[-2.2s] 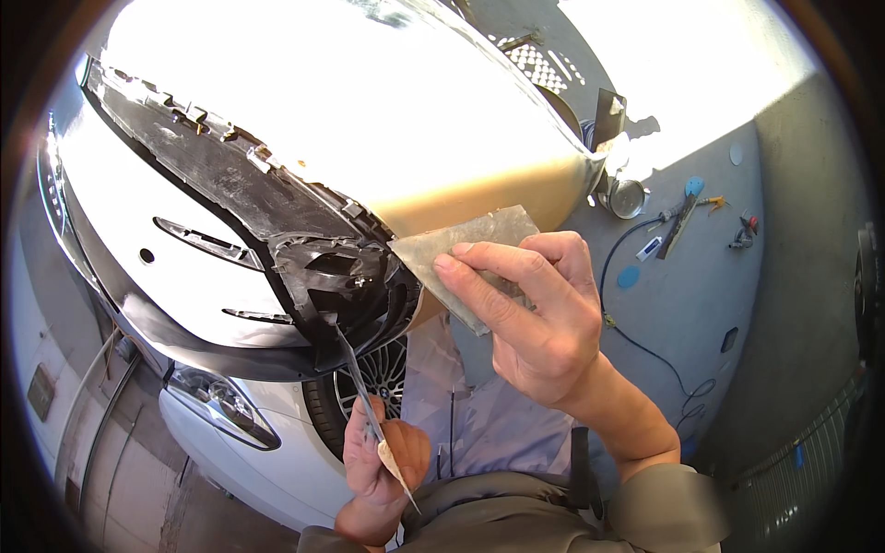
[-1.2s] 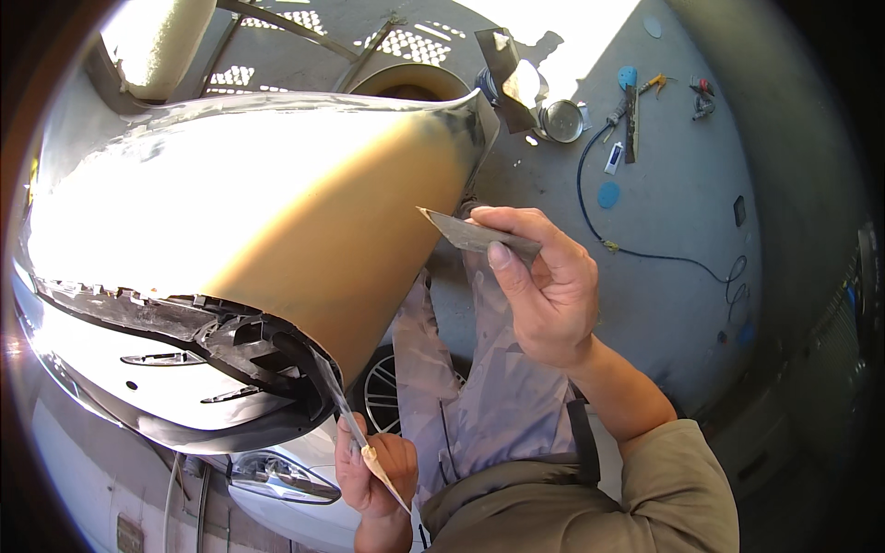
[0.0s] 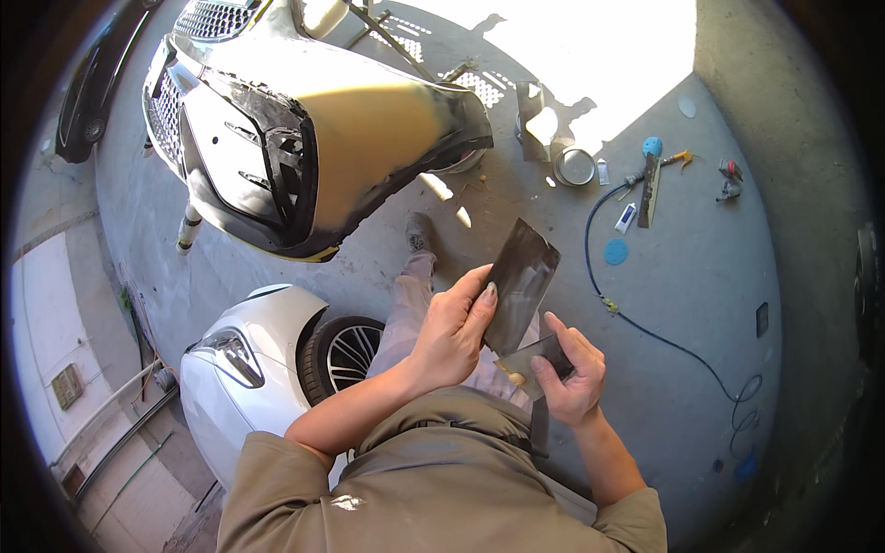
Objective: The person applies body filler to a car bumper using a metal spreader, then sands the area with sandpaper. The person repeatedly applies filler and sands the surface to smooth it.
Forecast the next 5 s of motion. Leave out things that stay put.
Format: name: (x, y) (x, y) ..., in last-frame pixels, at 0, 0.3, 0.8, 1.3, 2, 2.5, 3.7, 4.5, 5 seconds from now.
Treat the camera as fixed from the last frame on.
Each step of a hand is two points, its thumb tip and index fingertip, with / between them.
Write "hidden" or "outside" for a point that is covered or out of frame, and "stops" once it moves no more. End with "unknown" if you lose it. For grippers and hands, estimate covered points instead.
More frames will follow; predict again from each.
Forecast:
small metal filler spreader: (532, 365) (533, 410) (599, 333) (552, 327) (433, 272) (465, 280) (427, 134) (445, 127) (402, 165)
long metal plate with body filler: (520, 286) (533, 311) (524, 358) (478, 319) (429, 242) (451, 236) (385, 284) (384, 286) (390, 281)
left hand: (492, 287)/(504, 271) (505, 318)/(519, 299) (479, 381)/(499, 345) (446, 326)/(463, 303) (405, 228)/(422, 226) (434, 241)/(440, 223) (372, 285)/(365, 286) stops
right hand: (536, 360)/(548, 316) (531, 450)/(526, 451) (602, 355)/(601, 331) (555, 320)/(567, 275) (418, 295)/(410, 280) (452, 309)/(443, 289) (441, 161)/(432, 137) (448, 151)/(447, 130) (393, 184)/(397, 155)

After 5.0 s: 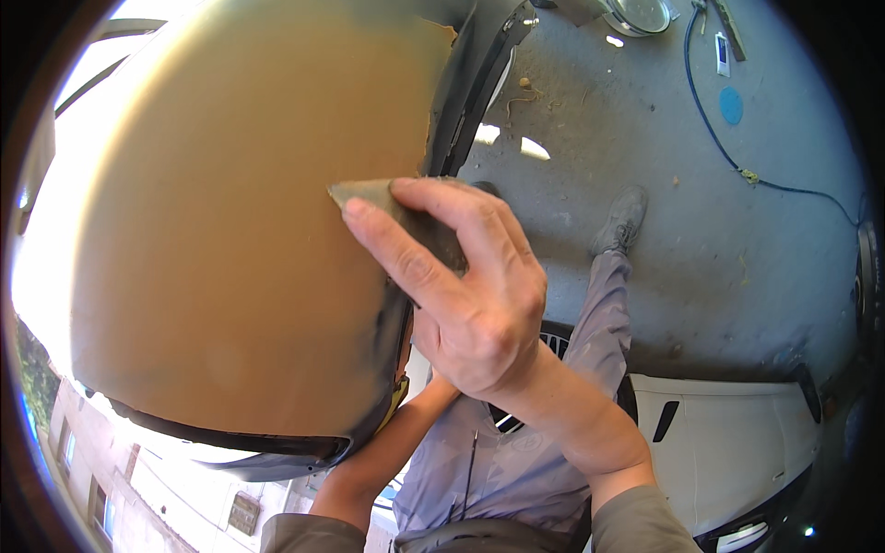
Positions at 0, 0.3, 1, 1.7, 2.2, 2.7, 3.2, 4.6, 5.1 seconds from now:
small metal filler spreader: (394, 212) (392, 310) (413, 142) (447, 61) (429, 94) (378, 326) (523, 379) (439, 220) (545, 316)
long metal plate with body filler: (498, 312) (500, 307) (498, 315) (497, 322) (496, 322) (498, 321) (523, 305) hidden (512, 300)
left hand: (486, 332)/(477, 334) (486, 336)/(477, 338) (487, 334)/(479, 327) (481, 332)/(471, 339) (481, 333)/(473, 336) (483, 333)/(480, 323) (489, 334)/(507, 319) (487, 344)/(483, 333) (492, 331)/(503, 323)
right hand: (411, 263)/(359, 208) (402, 346)/(353, 299) (437, 202)/(377, 140) (511, 120)/(461, 64) (452, 120)/(401, 69) (368, 383)/(329, 348) (521, 436)/(486, 423) (436, 276)/(406, 251) (537, 373)/(517, 357)

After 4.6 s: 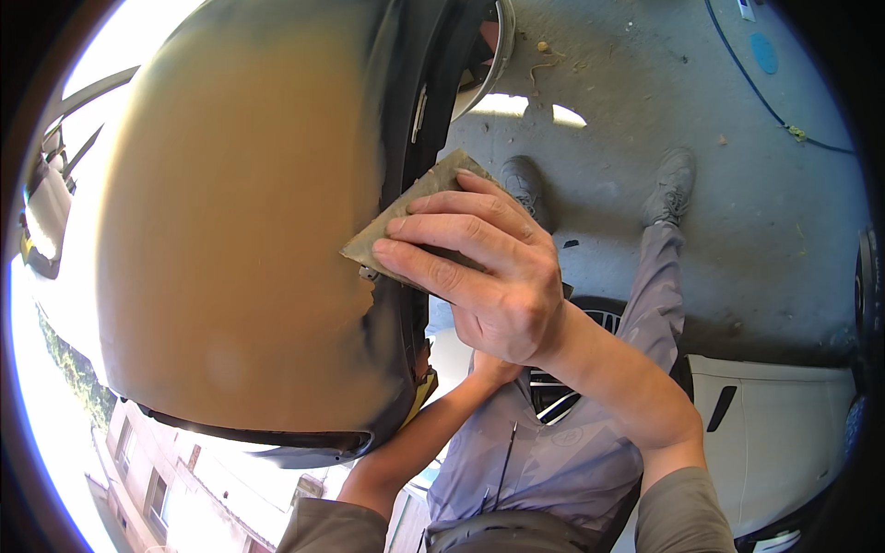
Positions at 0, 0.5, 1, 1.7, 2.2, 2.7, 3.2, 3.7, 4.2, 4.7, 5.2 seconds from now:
small metal filler spreader: (422, 214) (568, 308) (467, 223) (413, 252) (416, 323) (473, 262) (472, 273) (448, 304) (653, 423) (762, 397) (713, 347)
long metal plate with body filler: hidden (547, 284) (533, 351) (548, 314) (557, 291) hidden hidden hidden (595, 324) (705, 333) (585, 304)
left hand: (531, 328)/(527, 317) (527, 318)/(540, 308) (520, 330)/(519, 331) (534, 326)/(526, 327) (526, 329)/(518, 332) (522, 319)/(514, 320) (533, 328)/(528, 320) (532, 320)/(523, 321) (561, 342)/(581, 331) (672, 366)/(685, 342) (568, 317)/(581, 307)
right hand: (427, 275)/(387, 253) (561, 370)/(534, 355) (514, 251)/(473, 225) (432, 317)/(388, 283) (414, 397)/(379, 382) (498, 314)/(466, 280) (470, 346)/(436, 301) (500, 336)/(463, 306) (652, 404)/(661, 399) (750, 438)/(747, 429) (734, 343)/(714, 308)

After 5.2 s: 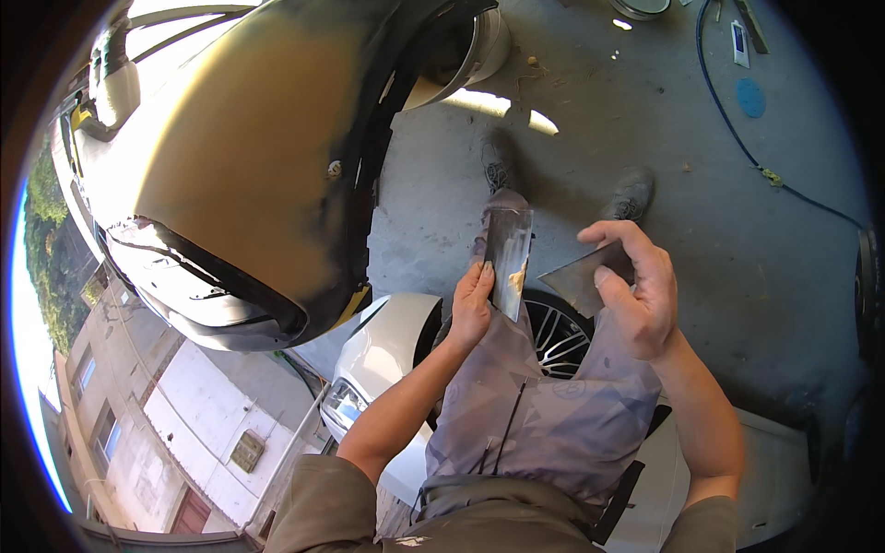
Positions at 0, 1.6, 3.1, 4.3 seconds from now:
small metal filler spreader: (586, 278) (596, 385) outside hidden
long metal plate with body filler: (507, 261) (521, 252) (113, 511) (114, 486)
left hand: (490, 268)/(505, 264) (494, 255)/(507, 262) (149, 498)/(147, 492) (130, 467)/(115, 457)
right hand: (608, 279)/(587, 245) (602, 361)/(546, 202) outside unknown

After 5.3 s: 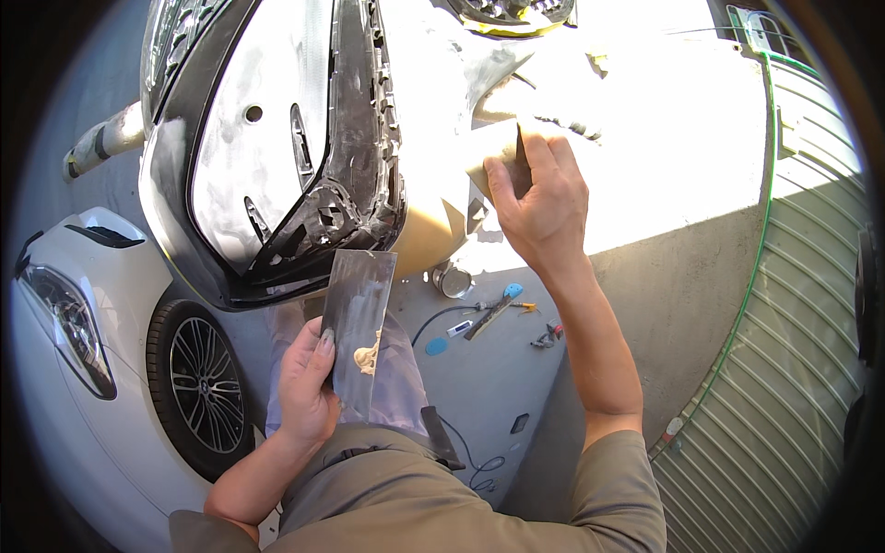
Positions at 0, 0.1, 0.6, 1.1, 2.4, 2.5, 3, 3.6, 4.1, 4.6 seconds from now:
small metal filler spreader: (501, 156) (492, 122) (470, 109) (468, 158) (429, 319) (457, 276) (438, 235) (408, 282) (363, 304) (318, 397)
long metal plate with body filler: (355, 332) (359, 330) (362, 332) (360, 332) (333, 351) (336, 354) (327, 369) (283, 381) (272, 386) (292, 368)
left hand: (324, 339)/(344, 317) (329, 340)/(347, 319) (337, 343)/(349, 321) (333, 345)/(346, 321) (317, 355)/(332, 330) (316, 361)/(329, 334) (307, 378)/(320, 356) (266, 390)/(280, 371) (253, 394)/(268, 376) (266, 383)/(284, 366)
right hand: (494, 171)/(520, 149) (486, 147)/(512, 157) (472, 149)/(496, 159) (460, 172)/(479, 175) (448, 333)/(434, 316) (463, 278)/(468, 238) (450, 234)/(462, 200) (413, 284)/(436, 259) (368, 305)/(383, 281) (321, 426)/(303, 416)

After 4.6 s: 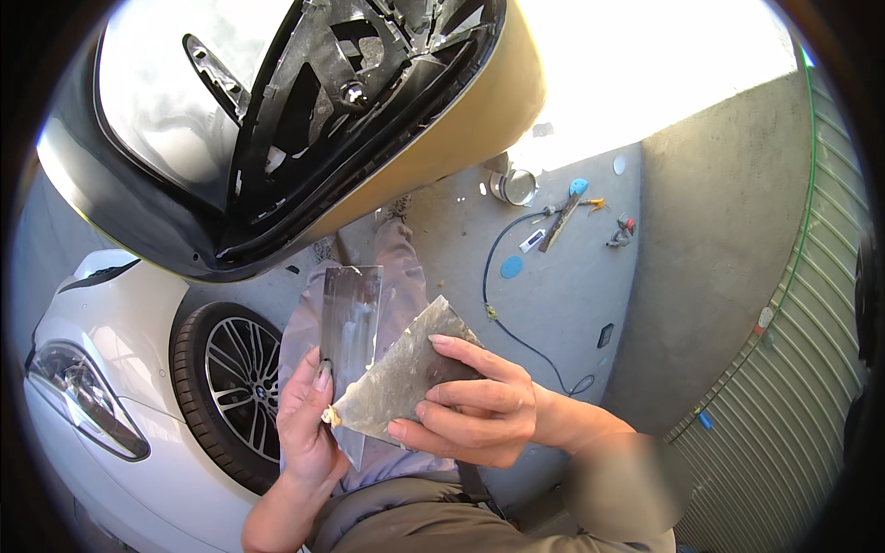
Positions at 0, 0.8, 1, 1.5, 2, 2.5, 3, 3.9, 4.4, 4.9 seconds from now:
small metal filler spreader: (408, 376) (418, 228) (431, 212) (426, 273) (409, 271) (340, 352) (383, 200) (362, 228) (369, 222) (381, 214)
long metal plate with body filler: (351, 339) (317, 370) (324, 367) (346, 356) (313, 361) (295, 335) (283, 371) (278, 365) stops
left hand: (316, 376)/(338, 340) (297, 381)/(314, 346) (300, 379)/(317, 346) (319, 370)/(338, 340) (291, 374)/(305, 341) (267, 363)/(280, 346) (267, 385)/(282, 349) (262, 378)/(282, 342) stops
right hand: (425, 421)/(392, 419) (402, 282)/(379, 256) (419, 265)/(398, 238) (446, 311)/(421, 294) (427, 272)/(427, 257) (371, 361)/(355, 354) (357, 244)/(357, 219) (348, 269)/(344, 237) (353, 264)/(350, 234) (358, 253)/(360, 225)

